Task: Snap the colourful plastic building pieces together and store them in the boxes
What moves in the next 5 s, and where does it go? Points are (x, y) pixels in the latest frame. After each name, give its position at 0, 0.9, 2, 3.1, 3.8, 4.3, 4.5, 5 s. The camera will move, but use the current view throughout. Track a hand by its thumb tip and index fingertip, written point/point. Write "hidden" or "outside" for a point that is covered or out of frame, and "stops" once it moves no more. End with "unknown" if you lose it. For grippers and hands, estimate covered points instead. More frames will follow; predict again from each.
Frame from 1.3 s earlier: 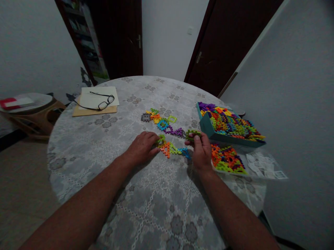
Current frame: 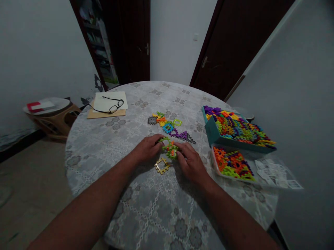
green square piece: (166, 143) (159, 135) (167, 152) (164, 144) (165, 148) hidden hidden hidden
green square piece: (172, 151) (159, 134) hidden hidden hidden hidden hidden hidden
pale yellow square piece: (162, 165) (161, 166) (168, 148) (164, 142) (164, 146) (165, 148) (165, 148) (169, 150)
blue square piece: (169, 128) (169, 128) (169, 128) (169, 128) (169, 128) (167, 128) (170, 129) (179, 143)
left hand: (163, 143)/(167, 142) (158, 136)/(157, 134) (164, 150)/(171, 142) (160, 146)/(161, 145) (163, 151)/(164, 149) (162, 152)/(164, 151) (163, 153)/(164, 151) (165, 154)/(168, 152)
right hand: (178, 152)/(171, 144) (161, 175)/(160, 162) (174, 154)/(169, 148) (173, 159)/(170, 148) (184, 152)/(185, 153) (168, 133)/(168, 123) (171, 133)/(170, 128) (178, 146)/(176, 146)

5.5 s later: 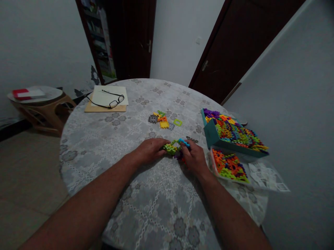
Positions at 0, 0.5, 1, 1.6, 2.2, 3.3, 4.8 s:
pale yellow square piece: (171, 147) (166, 148) (168, 146) (167, 147) (168, 149) (169, 147) (238, 136)
blue square piece: (184, 143) (175, 146) (173, 142) (168, 144) (170, 146) (171, 144) hidden
purple square piece: (178, 154) hidden hidden (176, 153) (179, 147) hidden hidden
left hand: (165, 152)/(171, 146) (163, 151)/(167, 146) (164, 150)/(169, 142) (165, 153)/(163, 149) (166, 154)/(165, 151) (167, 151)/(170, 141) (167, 147)/(168, 145)
right hand: (182, 144)/(179, 145) (173, 147)/(172, 151) (175, 145)/(170, 142) (181, 149)/(176, 142) (182, 146)/(182, 147) (167, 153)/(169, 143) (238, 135)/(240, 130)

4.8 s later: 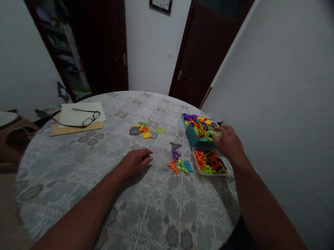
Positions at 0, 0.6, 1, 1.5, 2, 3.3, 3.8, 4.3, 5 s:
lime square frame piece: (160, 130) (160, 130) (160, 130) (160, 130) (159, 134) (135, 139) (129, 137) (126, 137) (140, 142)
dark grey square piece: (135, 131) (135, 131) (131, 129) (135, 149) (132, 154) (132, 154) (132, 154) (135, 151) (140, 178)
yellow square piece: (147, 135) (147, 135) (151, 144) (157, 156) (160, 160) stops
left hand: (151, 158)/(152, 155) (135, 148)/(138, 144) (134, 149)/(135, 144) (143, 156)/(144, 145) (147, 163)/(152, 156) (136, 140)/(134, 134) (129, 138)/(125, 133) (126, 137)/(122, 132) (140, 144)/(139, 138)
right hand: (211, 133)/(212, 129) (145, 131)/(149, 124) (129, 133)/(132, 127) (145, 143)/(142, 142) (161, 138)/(160, 135) (170, 150)/(165, 142) (153, 163)/(148, 155) (132, 158)/(137, 153) (139, 186)/(139, 177)

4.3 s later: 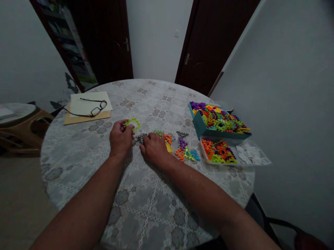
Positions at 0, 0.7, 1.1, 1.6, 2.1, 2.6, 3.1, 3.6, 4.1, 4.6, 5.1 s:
lime square frame piece: (133, 125) (146, 130) (158, 135) (142, 127) (145, 129) hidden hidden hidden hidden hidden hidden
dark grey square piece: (142, 139) (148, 166) (157, 143) (142, 130) (144, 132) hidden hidden hidden hidden hidden hidden
yellow square piece: (169, 148) (169, 148) (169, 148) (167, 149) (165, 154) (164, 147) (162, 146) (152, 134) (151, 134) (151, 133) (154, 136)
light grey square piece: hidden hidden hidden hidden hidden hidden hidden (174, 138) (171, 143) (169, 148) (172, 143)
orange triangle piece: (168, 139) (168, 139) (168, 139) (168, 139) (168, 139) (168, 139) (168, 139) (168, 139) (165, 150) (167, 155) (167, 155)
left hand: (133, 125)/(129, 121) (146, 132)/(145, 126) (159, 139)/(159, 138) (145, 130)/(144, 127) (148, 132)/(147, 130) (161, 145)/(163, 139) (163, 144)/(162, 138) (152, 135)/(150, 129) (150, 134)/(149, 129) (150, 133)/(148, 128) (154, 137)/(152, 131)
right hand: (140, 146)/(144, 141) (147, 172)/(147, 164) (160, 149)/(161, 144) (168, 151)/(168, 147) (167, 152)/(166, 148) (167, 144)/(168, 141) (165, 142)/(167, 141) (172, 140)/(169, 135) (165, 153)/(165, 149) (167, 153)/(166, 147) (171, 141)/(171, 143)

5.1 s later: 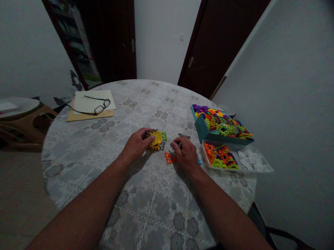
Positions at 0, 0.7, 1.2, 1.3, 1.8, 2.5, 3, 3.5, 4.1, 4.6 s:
yellow square piece: (156, 138) (164, 145) (164, 146) (165, 145) (224, 123) hidden hidden hidden hidden hidden
light grey square piece: (174, 145) (167, 148) (163, 152) (163, 152) (218, 128) (236, 130) stops
yellow triangle piece: (159, 144) (159, 144) (159, 144) (159, 144) (159, 144) (159, 144) (159, 144) (157, 145) (158, 141) (156, 138)
orange triangle piece: (170, 158) (170, 158) (170, 158) (170, 158) (170, 158) (170, 158) (170, 158) (170, 158) (170, 158) (158, 154)
orange triangle piece: hidden hidden hidden hidden (176, 155) (176, 155) (176, 155) (176, 155) (168, 145) (170, 144)
left hand: (156, 138)/(154, 132) (167, 147)/(167, 142) (167, 148)/(166, 143) (166, 147)/(165, 142) (153, 133)/(150, 132) (148, 133)/(145, 133) (152, 137)/(149, 136) (155, 151)/(155, 141) (154, 143)/(155, 143) (152, 140)/(153, 140)
right hand: (173, 143)/(173, 145) (171, 143)/(172, 142) (164, 146)/(163, 141) (164, 147)/(162, 143) (220, 124)/(221, 119) (238, 129)/(238, 124) (203, 156)/(196, 149) (175, 160)/(176, 152) (171, 150)/(172, 143) (159, 163)/(161, 158)

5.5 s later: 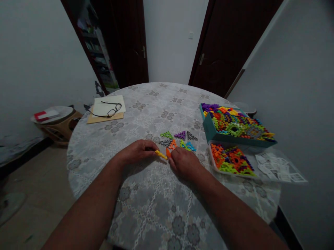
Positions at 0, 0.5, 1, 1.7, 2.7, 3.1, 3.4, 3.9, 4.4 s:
yellow triangle piece: (161, 154) (166, 156) (168, 156) (167, 158) (170, 158) (168, 157) (169, 158) stops
orange triangle piece: (173, 145) (173, 145) (173, 145) (169, 154) (169, 154) (170, 153) (170, 153) (170, 154) hidden
lime triangle piece: (184, 145) (184, 145) (184, 145) (184, 145) (175, 146) (169, 150) (172, 153) (171, 153) hidden
blue triangle piece: (190, 147) (190, 147) (190, 147) (190, 147) (190, 147) (190, 147) (186, 145) (181, 148) (170, 150)
left hand: (157, 153)/(159, 155) (164, 155)/(166, 150) (165, 154)/(164, 154) (164, 155)/(166, 151) (166, 156)/(169, 148) (167, 156)/(169, 151) (166, 156)/(168, 153) (166, 156)/(170, 150) (166, 156)/(170, 150)
right hand: (170, 158)/(173, 158) (173, 158)/(172, 159) (175, 151)/(175, 151) (173, 155)/(171, 156) (178, 151)/(178, 151) (172, 156)/(167, 153) (187, 146)/(185, 140) (182, 151)/(179, 146) (177, 154)/(170, 147)

